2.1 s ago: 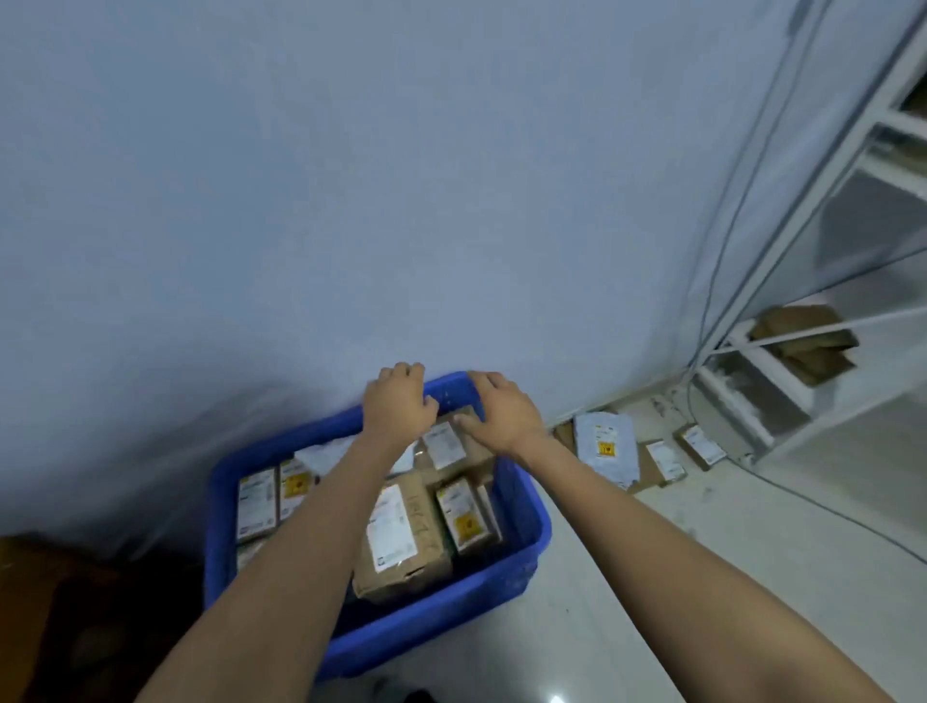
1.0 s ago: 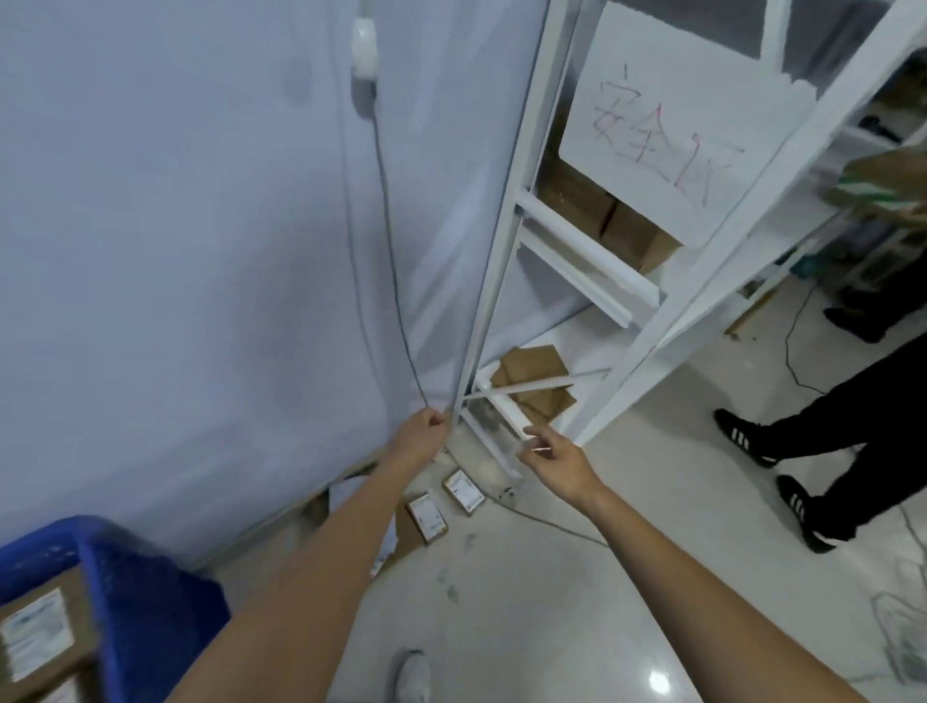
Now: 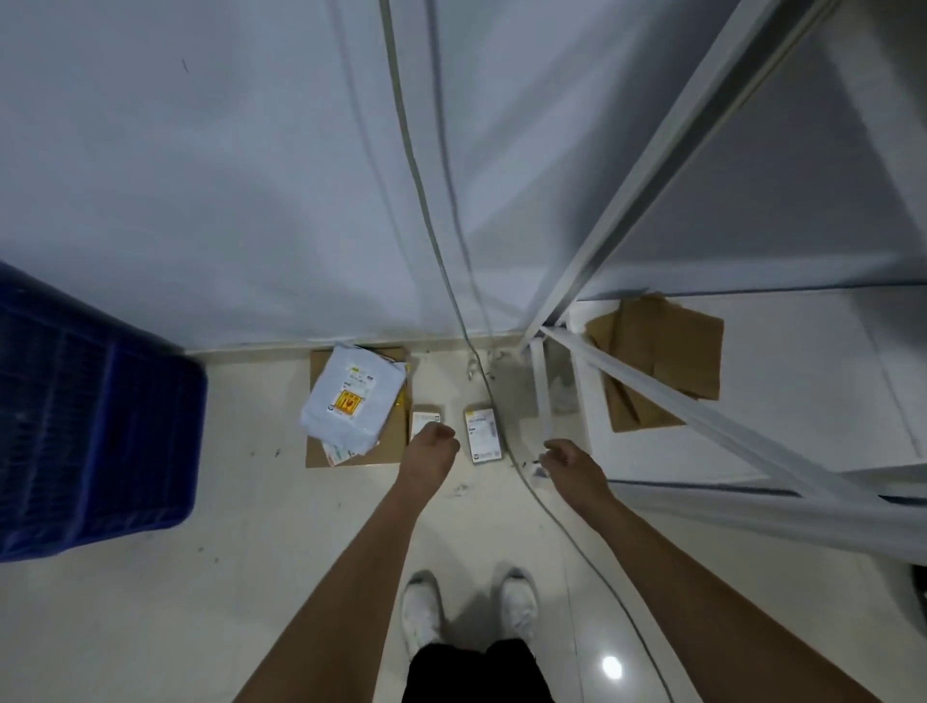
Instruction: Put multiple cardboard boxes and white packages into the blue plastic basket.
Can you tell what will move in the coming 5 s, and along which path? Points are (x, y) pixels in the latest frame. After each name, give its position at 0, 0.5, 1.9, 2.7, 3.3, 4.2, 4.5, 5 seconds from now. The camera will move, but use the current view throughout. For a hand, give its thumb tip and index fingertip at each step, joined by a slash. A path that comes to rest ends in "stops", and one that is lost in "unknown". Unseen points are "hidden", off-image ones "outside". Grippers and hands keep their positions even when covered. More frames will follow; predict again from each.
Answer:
small cardboard box with white label: (482, 435) (482, 435) (192, 487) hidden outside outside outside outside
left hand: (455, 445)/(456, 441) (461, 464)/(458, 449) (58, 694)/(87, 602) unknown
right hand: (538, 458)/(540, 449) (500, 453)/(507, 444) (182, 589)/(207, 498) unknown

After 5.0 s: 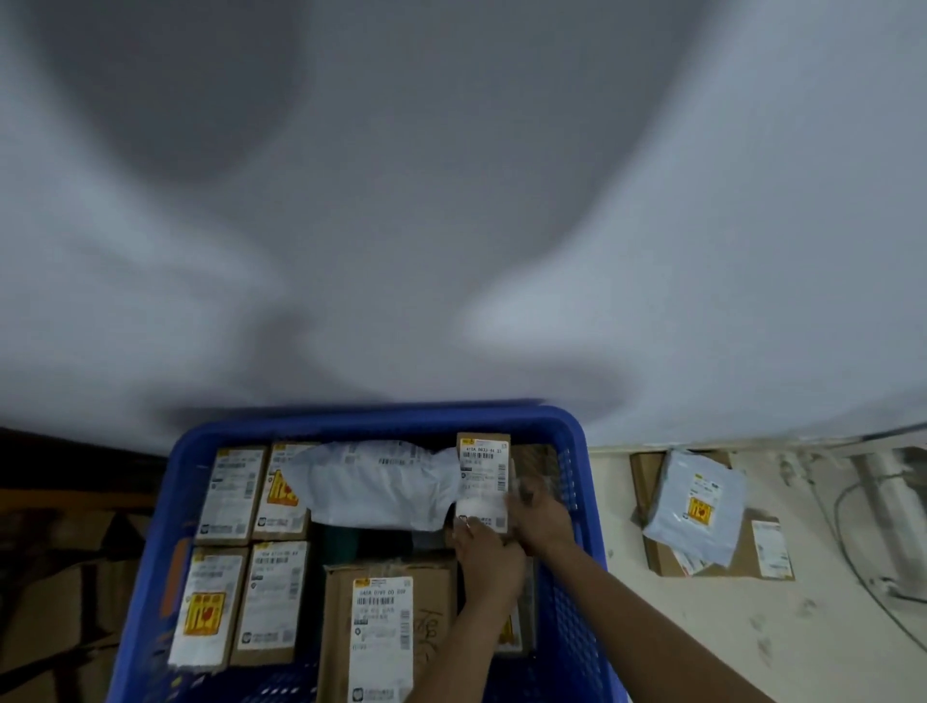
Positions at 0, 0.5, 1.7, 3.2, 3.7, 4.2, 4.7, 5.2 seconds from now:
small cardboard box with white label: (772, 549) (772, 549) (772, 549) (772, 549) (768, 543) (852, 590) outside outside
left hand: (506, 544)/(473, 512) (588, 496)/(576, 469) outside (881, 604)/(903, 609) (799, 570)/(773, 563) (852, 606)/(844, 594) outside outside
right hand: (508, 491)/(512, 496) (702, 543)/(703, 511) outside outside (802, 568)/(797, 551) (873, 603)/(866, 591) outside outside

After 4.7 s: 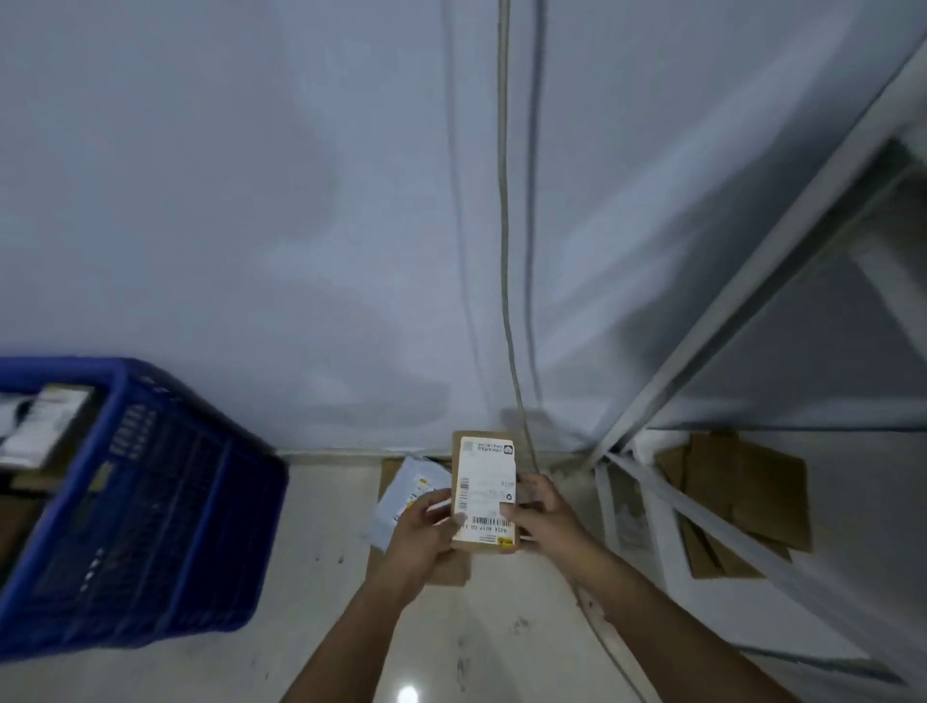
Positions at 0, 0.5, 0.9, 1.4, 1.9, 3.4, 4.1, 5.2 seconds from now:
small cardboard box with white label: (46, 425) (46, 425) (46, 425) (46, 425) (46, 425) (61, 423) (29, 417) (40, 418)
small cardboard box with white label: (485, 490) (122, 492) outside outside (3, 428) (126, 427) (62, 423) (74, 425)
left hand: (464, 521)/(460, 503) outside outside outside outside outside/(30, 434) outside (229, 502)/(244, 500)
right hand: (501, 517)/(510, 487) (77, 587)/(120, 488) outside outside outside/(13, 412) (52, 463)/(77, 422) (2, 433)/(35, 408) (328, 535)/(366, 525)

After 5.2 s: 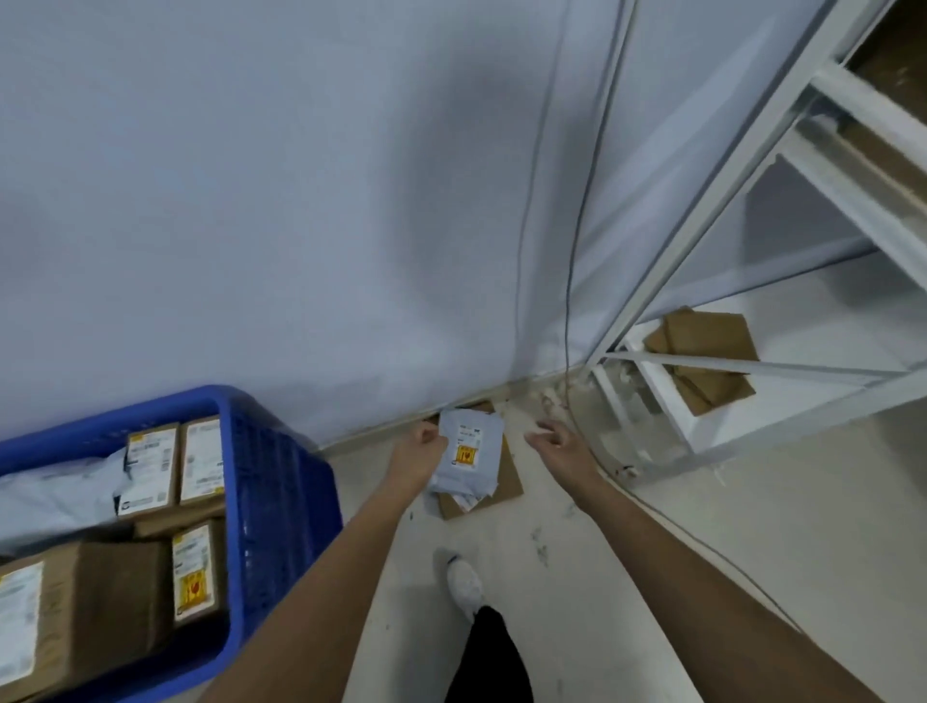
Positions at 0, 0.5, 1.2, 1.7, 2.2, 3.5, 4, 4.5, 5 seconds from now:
white mailer bag with yellow sticker: (468, 451) (468, 451) (474, 469) (475, 429) (438, 392) outside (135, 612) (142, 590) (157, 580)
left hand: (442, 438)/(443, 437) (433, 442)/(428, 441) (453, 471)/(442, 475) (444, 451)/(435, 445) (390, 441)/(372, 432) outside (97, 658)/(112, 627) outside/(151, 671) (157, 645)/(163, 586)
right hand: (526, 432)/(535, 424) (513, 438)/(520, 432) (489, 468)/(501, 471) (510, 423)/(512, 412) (493, 369)/(493, 344) (55, 588)/(105, 532) (185, 567)/(223, 528) (195, 576)/(222, 538) (193, 615)/(206, 555)

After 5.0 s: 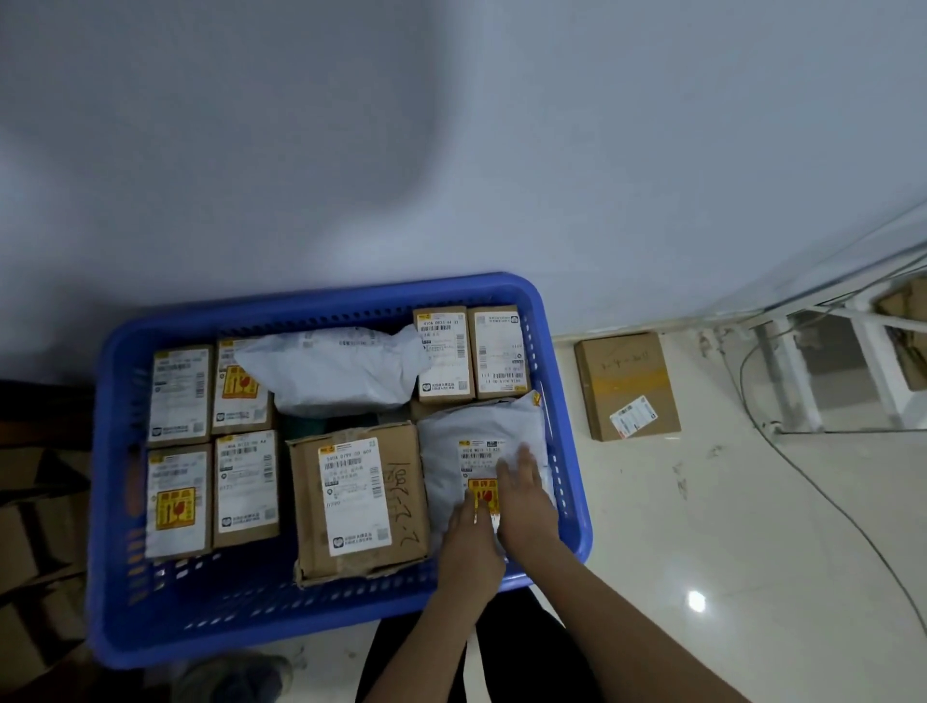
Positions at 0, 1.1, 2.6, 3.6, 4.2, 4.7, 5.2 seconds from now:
large flat cardboard box marked 3-4-3011: (627, 386) (627, 386) (627, 386) (676, 393) (899, 376) outside outside
left hand: (489, 537)/(476, 480) (581, 455)/(557, 424) (667, 405)/(648, 405) (671, 433)/(652, 425) outside/(869, 470) outside outside
right hand: (510, 513)/(507, 455) (659, 468)/(683, 425) (754, 398)/(754, 387) (727, 406)/(726, 395) outside outside outside

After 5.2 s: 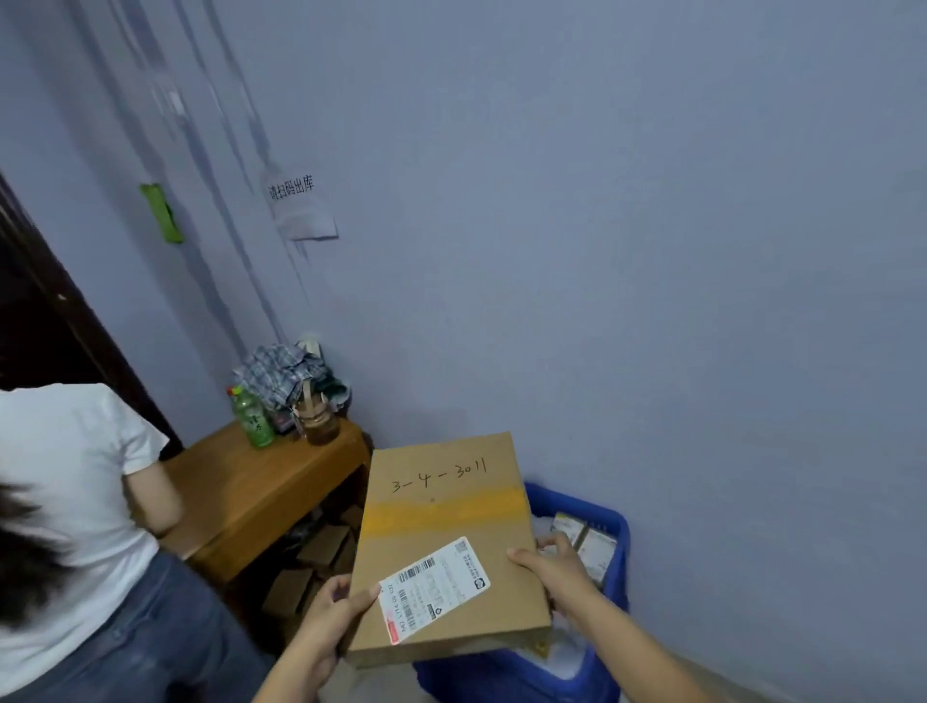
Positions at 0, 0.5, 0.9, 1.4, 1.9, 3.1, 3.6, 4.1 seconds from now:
large flat cardboard box marked 3-4-3011: (445, 539) (394, 485) (386, 478) (403, 498) (426, 507) (433, 509) stops
left hand: (383, 599)/(369, 594) (346, 513)/(340, 513) (346, 486)/(338, 488) (363, 501)/(358, 495) (383, 510)/(383, 502) (402, 497)/(400, 499) (424, 493)/(425, 474) (423, 494)/(423, 477)
right hand: (508, 554)/(532, 548) (440, 489)/(458, 485) (407, 488)/(432, 486) (412, 514)/(436, 514) (446, 526)/(460, 529) (463, 512)/(483, 505) (472, 497)/(487, 481) (473, 498)/(488, 481)

